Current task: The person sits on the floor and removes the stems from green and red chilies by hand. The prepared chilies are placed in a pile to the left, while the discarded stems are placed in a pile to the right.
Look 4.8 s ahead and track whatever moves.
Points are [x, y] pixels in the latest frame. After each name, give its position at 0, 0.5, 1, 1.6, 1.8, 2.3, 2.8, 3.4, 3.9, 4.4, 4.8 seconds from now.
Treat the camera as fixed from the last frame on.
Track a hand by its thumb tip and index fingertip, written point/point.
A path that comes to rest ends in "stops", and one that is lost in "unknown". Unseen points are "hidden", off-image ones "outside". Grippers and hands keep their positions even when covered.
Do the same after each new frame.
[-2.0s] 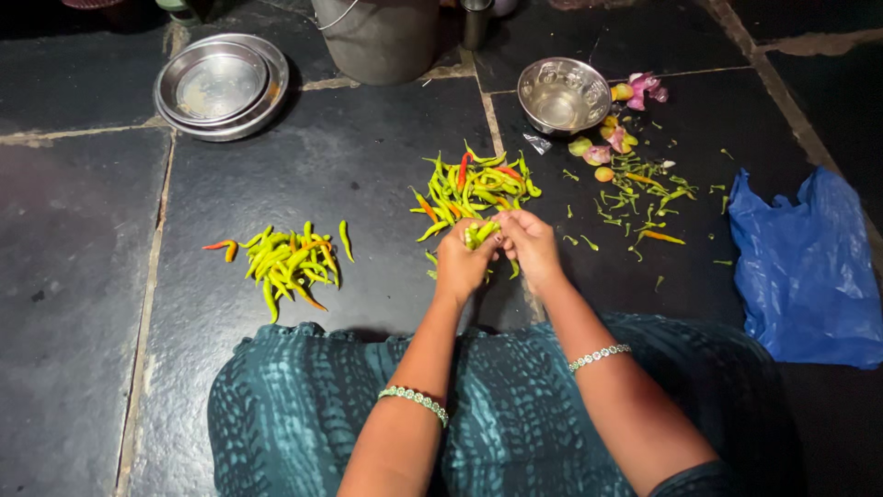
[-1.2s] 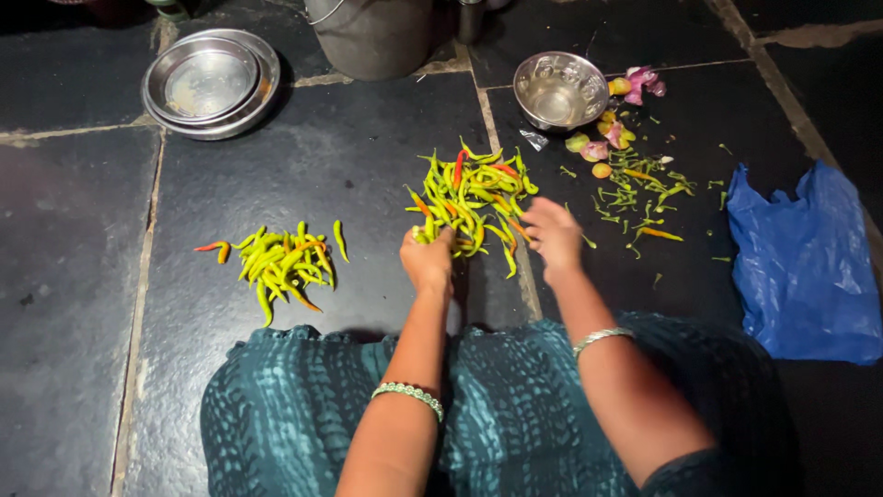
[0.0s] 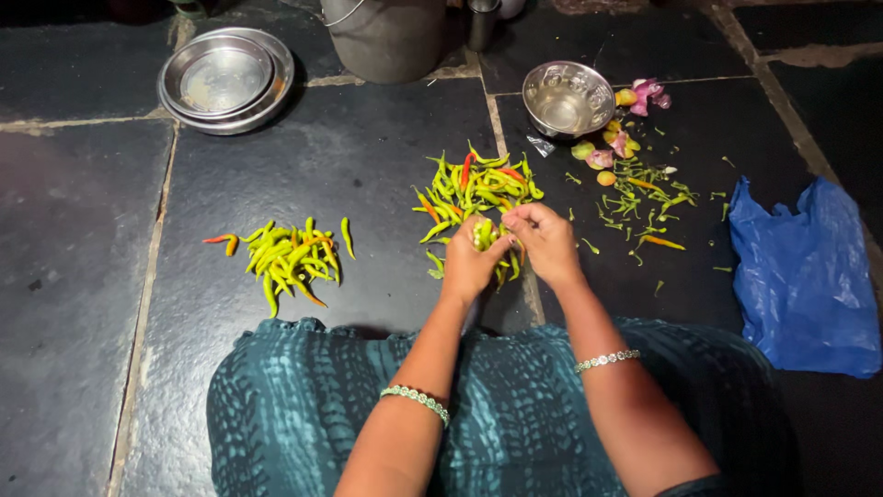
bunch of green chilies: [484, 235] [460, 224] [449, 222] [471, 230] [417, 208] [277, 236] [288, 245] hidden hidden hidden hidden
small bunch of green chilies: hidden hidden hidden hidden hidden hidden hidden [473, 256] [466, 244] [444, 240] [471, 255]
left hand: [510, 239]/[490, 232] [482, 225]/[467, 219] [472, 228]/[458, 221] [497, 237]/[484, 228] [444, 212]/[427, 209] [289, 247]/[269, 241] [307, 248]/[261, 232] [472, 262]/[468, 256] [477, 241]/[473, 252] [456, 239]/[454, 239] [477, 265]/[474, 264]
right hand: [510, 218]/[509, 218] [601, 205]/[569, 196] [492, 276]/[501, 271] [532, 211]/[516, 217] [611, 211]/[575, 208] [593, 227]/[586, 229] [503, 278]/[519, 275] [488, 251]/[489, 265] [571, 217]/[544, 215] [500, 252]/[500, 252] [479, 242]/[474, 246]

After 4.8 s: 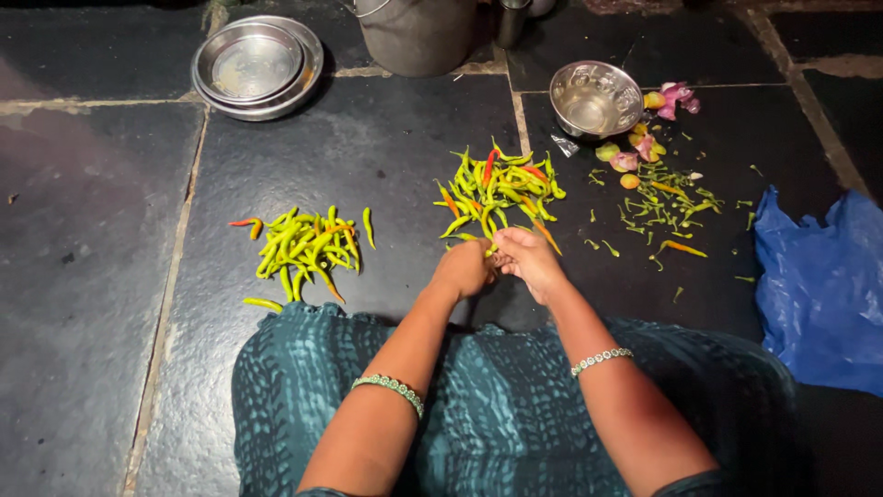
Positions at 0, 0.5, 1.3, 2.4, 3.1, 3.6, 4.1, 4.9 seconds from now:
small bunch of green chilies: [490, 251] [492, 247] [402, 215] [490, 251] [380, 213] [417, 212] [489, 244] [385, 190]
small green leafy sprig: [461, 272] [461, 272] [461, 272] [461, 272] [461, 272] [465, 257] [532, 245] [623, 231]
left hand: [495, 261]/[492, 260] [491, 252]/[489, 244] [416, 202]/[414, 200] [483, 257]/[487, 253] [400, 197]/[388, 200] [433, 200]/[434, 196] [481, 243]/[482, 240] [411, 194]/[401, 202]
right hand: [499, 238]/[493, 242] [544, 225]/[552, 218] [575, 215]/[572, 209] [501, 234]/[495, 243] [667, 227]/[648, 219] [473, 263]/[476, 252] [501, 239]/[502, 241] [648, 212]/[633, 218]

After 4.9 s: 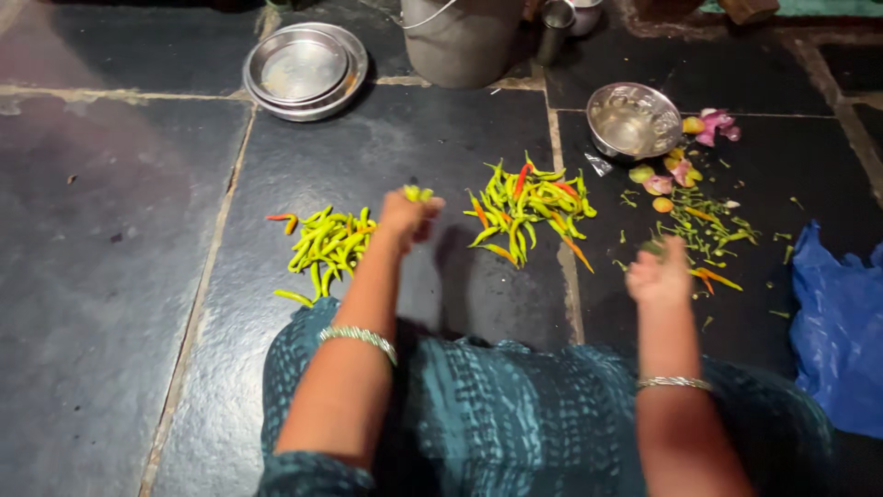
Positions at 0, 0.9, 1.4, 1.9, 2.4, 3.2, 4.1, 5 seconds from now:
small bunch of green chilies: [417, 195] [333, 236] hidden hidden hidden hidden hidden hidden
bunch of green chilies: hidden hidden [516, 248] [459, 218] [464, 231] [508, 249] [411, 219] [519, 244]
small green leafy sprig: [653, 250] [694, 280] [694, 280] [694, 280] [694, 280] [694, 280] hidden hidden
left hand: [442, 201]/[432, 208] [362, 232]/[346, 226] [519, 263]/[507, 261] [472, 221]/[464, 227] [481, 226]/[480, 232] [528, 253]/[528, 268] [421, 206]/[420, 209] [532, 248]/[534, 243]
right hand: [678, 233]/[661, 239] [495, 258]/[491, 245] [522, 230]/[515, 243] [640, 231]/[666, 237] [511, 256]/[518, 249] [541, 228]/[532, 245] [481, 249]/[469, 216] [555, 260]/[547, 245]

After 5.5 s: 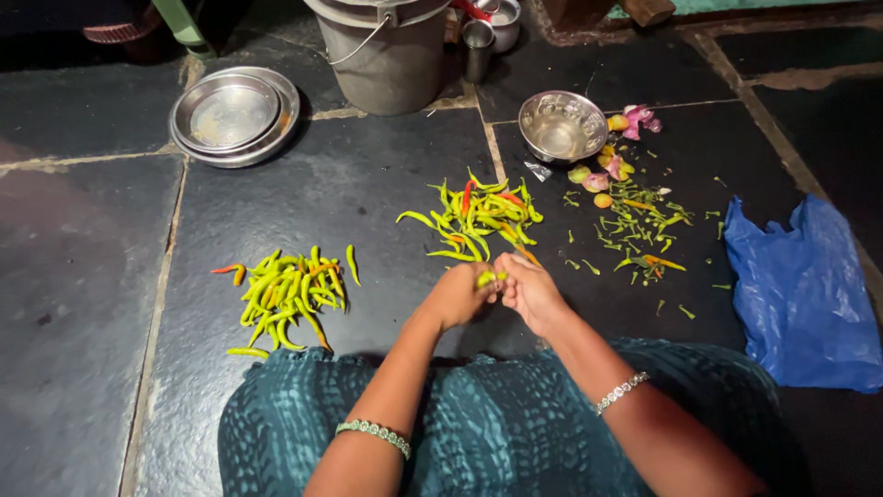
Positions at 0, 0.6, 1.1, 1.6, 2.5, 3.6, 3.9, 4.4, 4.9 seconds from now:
bunch of green chilies: [488, 279] [425, 240] [484, 271] [472, 254] [487, 276] [476, 283] [462, 256] [438, 252] [466, 272]
left hand: [496, 286]/[494, 286] [446, 234]/[440, 238] [473, 273]/[480, 267] [485, 259]/[482, 260] [478, 284]/[485, 275] [466, 282]/[471, 274] [473, 266]/[471, 266] [456, 259]/[443, 251] [456, 271]/[464, 264]
right hand: [506, 257]/[503, 271] [497, 284]/[509, 271] [501, 265]/[496, 269] [505, 252]/[500, 268] [500, 258]/[501, 265] [480, 267]/[480, 278] [500, 244]/[494, 263] [480, 269]/[482, 245] [476, 268]/[477, 270]

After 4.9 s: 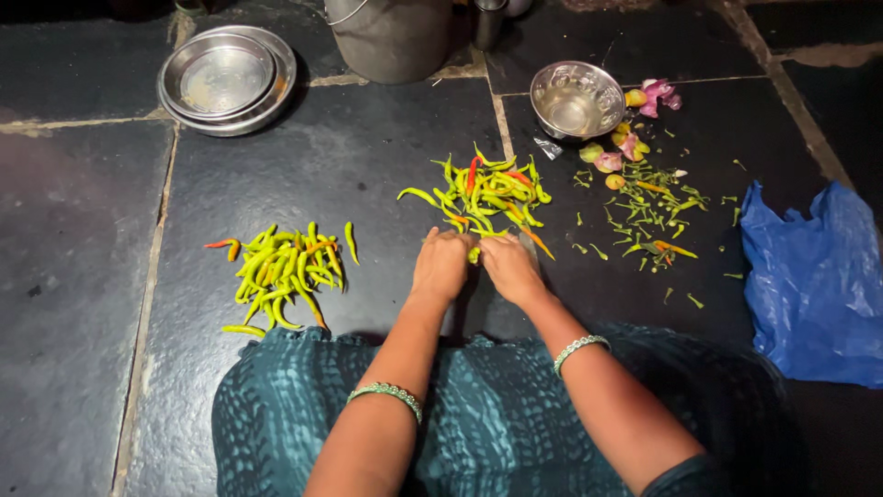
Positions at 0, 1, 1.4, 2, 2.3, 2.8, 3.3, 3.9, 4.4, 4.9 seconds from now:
bunch of green chilies: [473, 254] [443, 230] [454, 234] [486, 261] [487, 255] [429, 229] [312, 247] [286, 239] hidden hidden
bright red chili: [472, 174] [472, 174] [472, 174] [472, 174] [472, 174] [472, 174] [472, 174] [472, 174] [450, 193] [516, 225]
handful of mixed chilies: hidden hidden hidden hidden hidden [501, 193] [501, 193] [498, 193] [452, 216] [487, 231]
left hand: [463, 253]/[471, 246] [470, 232]/[458, 231] [460, 242]/[458, 223] [477, 253]/[478, 253] [477, 262]/[474, 258] [452, 227]/[450, 226] [315, 236]/[309, 242] [317, 225]/[312, 230] [345, 211]/[350, 220] [396, 206]/[401, 201]
right hand: [484, 250]/[485, 252] [535, 218]/[519, 226] [484, 260]/[497, 258] [493, 252]/[492, 268] [501, 241]/[504, 262] [529, 226]/[524, 229] [626, 241]/[608, 234] [511, 211]/[518, 188] [452, 234]/[444, 210] [522, 231]/[521, 197]

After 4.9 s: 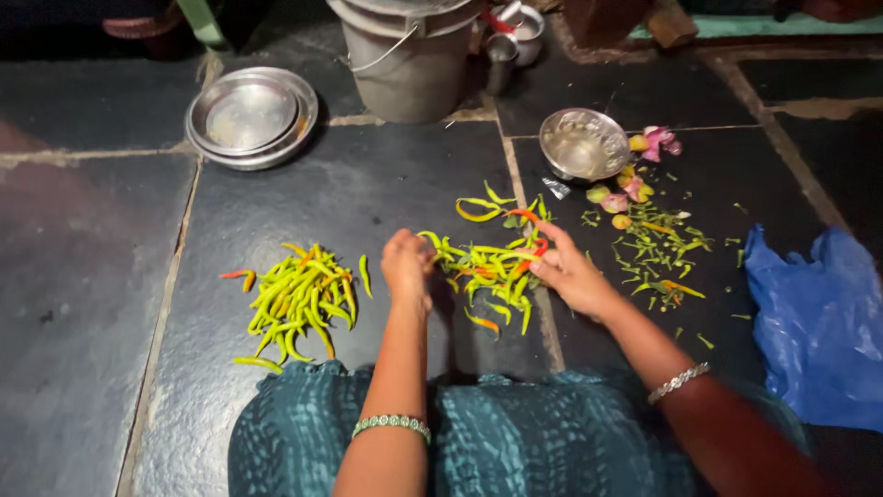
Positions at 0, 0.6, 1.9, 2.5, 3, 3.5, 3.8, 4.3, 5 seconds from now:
bright red chili: [533, 257] hidden [507, 328] [501, 289] [651, 231] [691, 236] stops
long orange chili: [547, 275] [547, 275] [547, 275] [547, 275] [547, 275] [547, 275] [547, 275] [547, 275] [573, 249]
curved yellow-green chili: [499, 312] [499, 312] [499, 312] [499, 312] [499, 312] [509, 318] [517, 284] [695, 197] [745, 185]
short green chili: hidden hidden hidden [496, 303] [481, 311] [485, 300] [514, 308] [500, 298] [491, 294]
left hand: [412, 234]/[416, 229] [527, 301]/[540, 271] [499, 305]/[499, 300] [507, 306]/[502, 302] [470, 300]/[472, 293] [480, 314]/[479, 307] [515, 307]/[517, 300] [499, 300]/[498, 288] [491, 292]/[492, 285]
right hand: [535, 262]/[534, 230] [537, 286]/[528, 284] [545, 277]/[539, 290] [571, 274]/[563, 266] [621, 250]/[613, 248] [533, 341]/[535, 329] [546, 284]/[539, 283] [629, 258]/[633, 254] [594, 261]/[594, 259]

